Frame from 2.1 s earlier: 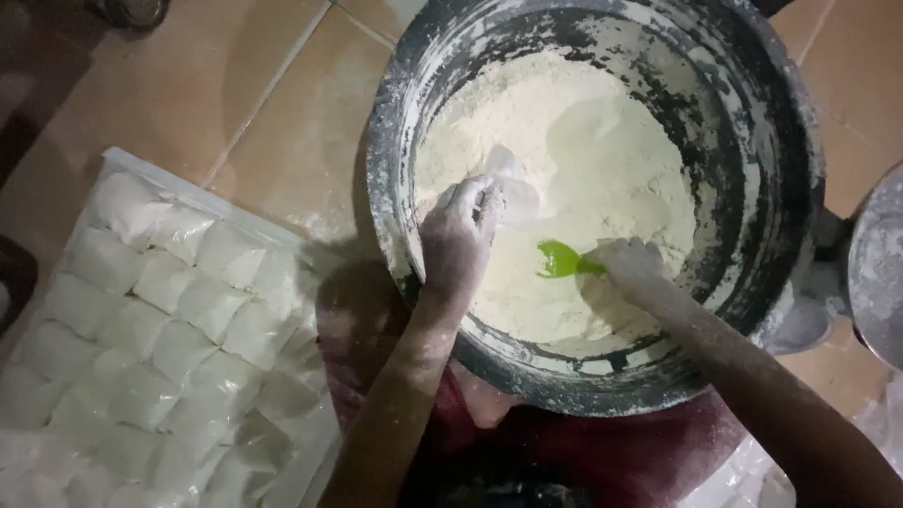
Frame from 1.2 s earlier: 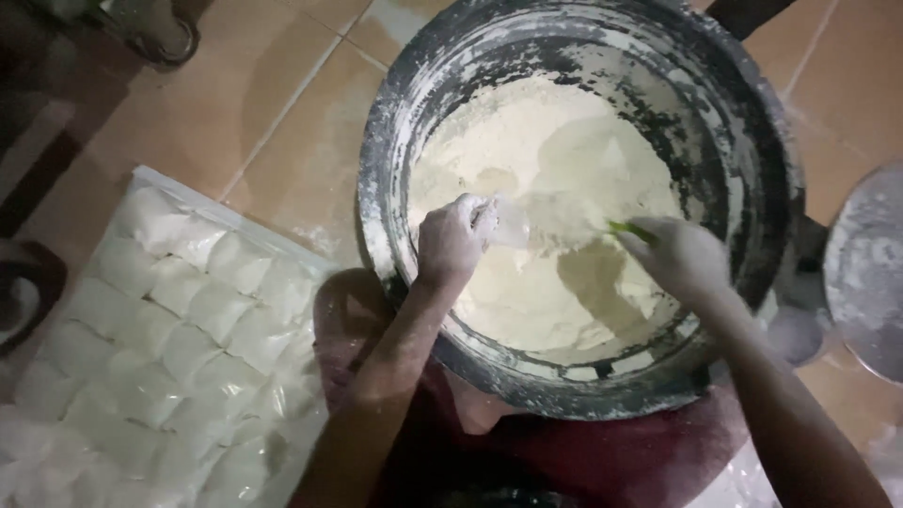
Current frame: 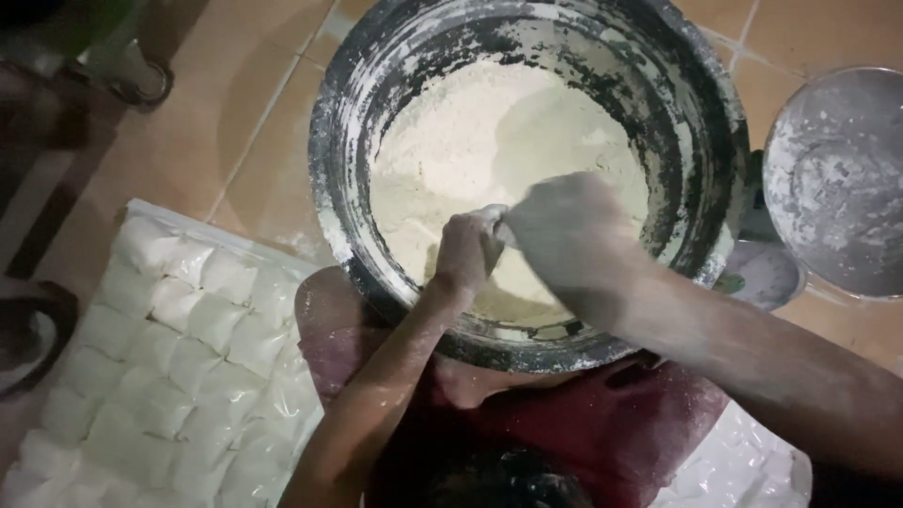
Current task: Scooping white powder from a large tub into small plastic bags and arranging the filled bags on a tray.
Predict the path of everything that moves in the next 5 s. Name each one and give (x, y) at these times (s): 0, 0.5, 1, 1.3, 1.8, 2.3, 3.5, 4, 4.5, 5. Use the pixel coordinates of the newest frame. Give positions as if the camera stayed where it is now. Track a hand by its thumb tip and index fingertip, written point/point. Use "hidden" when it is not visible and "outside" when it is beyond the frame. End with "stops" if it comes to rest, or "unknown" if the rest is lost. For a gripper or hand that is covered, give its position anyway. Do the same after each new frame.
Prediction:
green plastic scoop: (552, 224) (535, 219) (607, 234) (553, 230) (526, 221) (540, 253) (540, 253) (540, 253) (547, 253) (546, 240)
small clear plastic bag: (498, 226) (482, 225) (502, 227) (496, 231) (487, 220) (505, 226) (880, 193) (821, 202) stops
left hand: (507, 222)/(512, 225) (468, 217)/(470, 208) (483, 214)/(479, 214) (489, 228)/(494, 229) (488, 222)/(493, 228) (499, 213)/(498, 215) outside (607, 190)/(609, 157) (450, 214)/(447, 194) (460, 207)/(459, 185)
right hand: (577, 213)/(564, 226) (571, 212)/(573, 218) (639, 237)/(629, 220) (573, 239)/(581, 248) (581, 216)/(576, 245) (542, 242)/(538, 240) outside (698, 258)/(698, 237) (564, 259)/(565, 241) (576, 250)/(574, 241)

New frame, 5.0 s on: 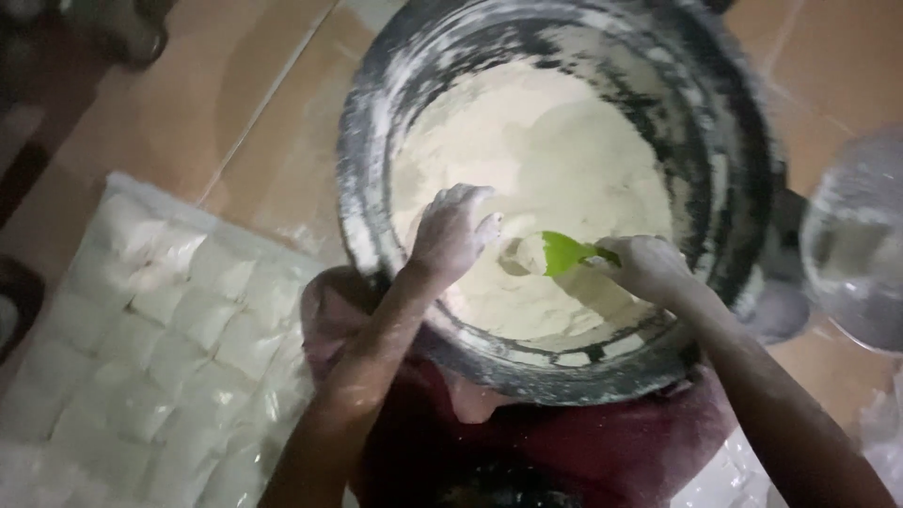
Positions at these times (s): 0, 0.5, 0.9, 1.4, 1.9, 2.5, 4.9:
green plastic scoop: (567, 253) outside outside outside (609, 265) stops
small clear plastic bag: (851, 251) (851, 251) outside outside outside outside hidden
left hand: (497, 218)/(495, 194) (859, 195)/(882, 138) outside outside outside outside outside
right hand: (604, 268)/(600, 257) outside outside outside (844, 277)/(888, 232) outside (648, 305)/(632, 292)

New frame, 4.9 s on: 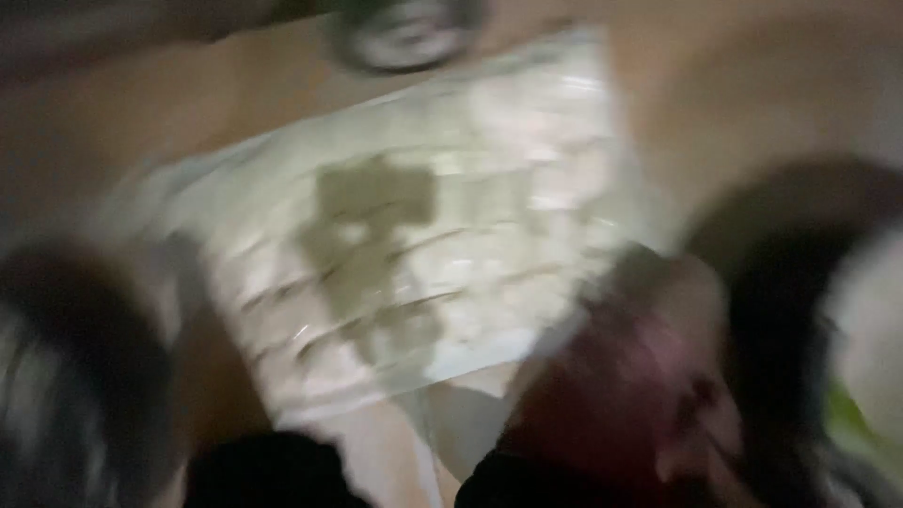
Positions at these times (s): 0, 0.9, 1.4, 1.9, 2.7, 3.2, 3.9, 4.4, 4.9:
green plastic scoop: (849, 423) (849, 423) (849, 423) (849, 423) (849, 423) (849, 423) (784, 382) (851, 401) outside
small clear plastic bag: hidden hidden hidden outside outside (891, 369) (858, 314) (854, 320) (839, 339)
left hand: (229, 138)/(230, 118) (657, 351)/(653, 335) unknown
right hand: (852, 477)/(844, 452) outside outside outside outside (898, 395)/outside (822, 414)/(826, 406) (809, 343)/(813, 336) outside

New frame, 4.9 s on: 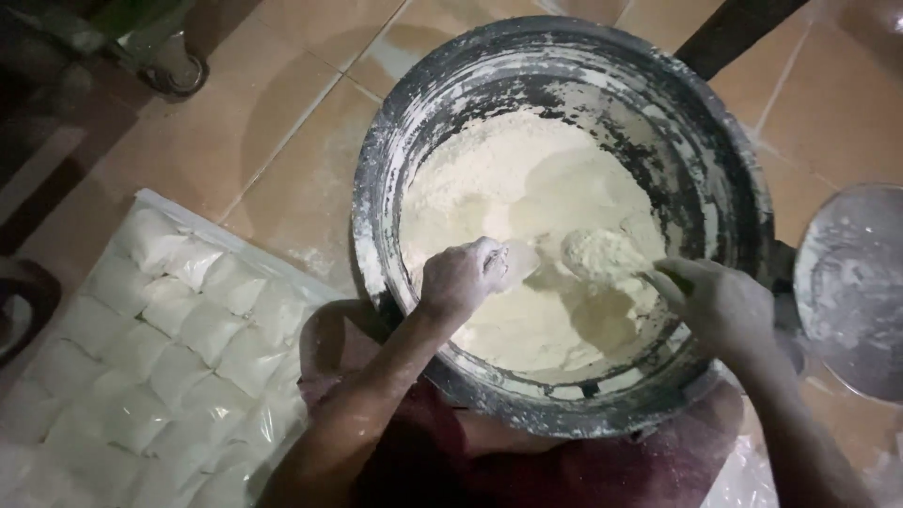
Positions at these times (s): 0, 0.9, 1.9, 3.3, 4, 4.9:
green plastic scoop: (621, 262) hidden (540, 310) (574, 306) (599, 329) hidden
small clear plastic bag: (514, 262) (506, 297) (516, 284) (519, 290) (601, 296) (890, 290)
left hand: (501, 266)/(492, 250) (530, 293)/(523, 302) (501, 269)/(501, 265) (516, 287)/(520, 281) (624, 286)/(615, 275) outside
right hand: (657, 283)/(664, 269) (555, 291)/(557, 303) (561, 308)/(559, 313) (613, 290)/(597, 278) (648, 317)/(644, 311) outside

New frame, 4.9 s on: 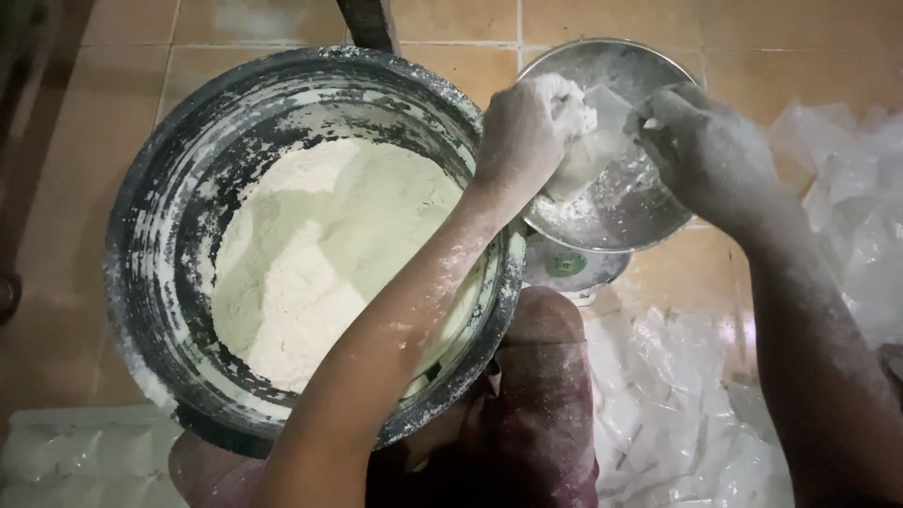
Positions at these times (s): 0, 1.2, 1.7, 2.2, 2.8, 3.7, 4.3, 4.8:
green plastic scoop: hidden (430, 293) (410, 284) (617, 119) (629, 76) (400, 313) stops
small clear plastic bag: (587, 148) (537, 176) (537, 176) (537, 176) (566, 144) (531, 166) (498, 142) (282, 319)
left hand: (574, 108)/(575, 108) (290, 315)/(278, 294) (284, 312)/(285, 290) (460, 150)/(453, 93) (516, 52)/(535, 30) (471, 141)/(481, 111) (438, 98)/(450, 116) (260, 344)/(289, 310)
right hand: (645, 136)/(656, 123) (423, 275)/(423, 271) (421, 286)/(423, 269) (667, 138)/(680, 119) (712, 72)/(719, 63) (447, 255)/(448, 219) (523, 123)/(541, 123) (251, 334)/(244, 313)

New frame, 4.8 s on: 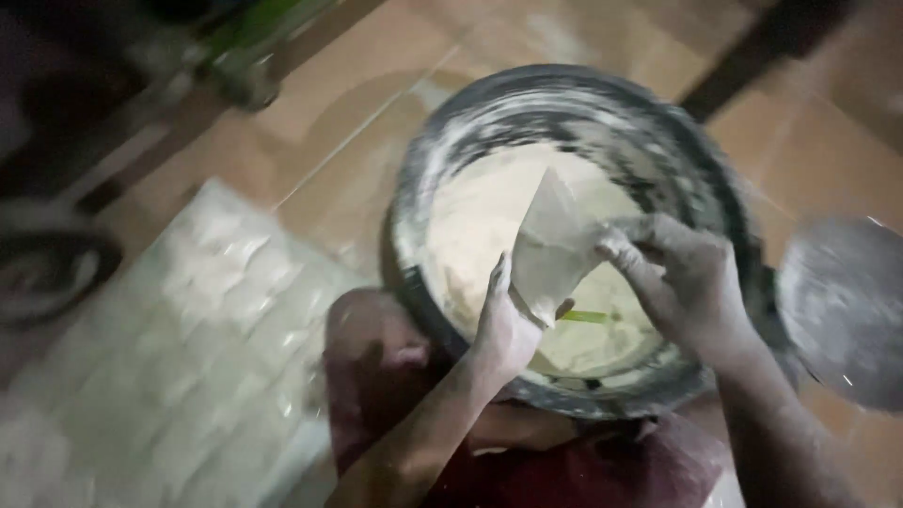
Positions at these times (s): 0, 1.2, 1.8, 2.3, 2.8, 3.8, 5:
small clear plastic bag: (550, 251) (271, 288) hidden hidden hidden hidden hidden
small clear plastic bag: hidden hidden hidden hidden hidden (674, 428) (490, 289)
left hand: (505, 255)/(536, 247) (282, 314)/(260, 302) (224, 308)/(212, 295) (552, 342)/(568, 319) outside/(786, 500) (680, 427)/(667, 416) (489, 267)/(481, 271)
right hand: (611, 251)/(610, 233) (330, 342)/(331, 334) (405, 404)/(395, 391) (694, 481)/(700, 476) (647, 499)/(663, 495) (681, 422)/(688, 426) (508, 305)/(518, 294)

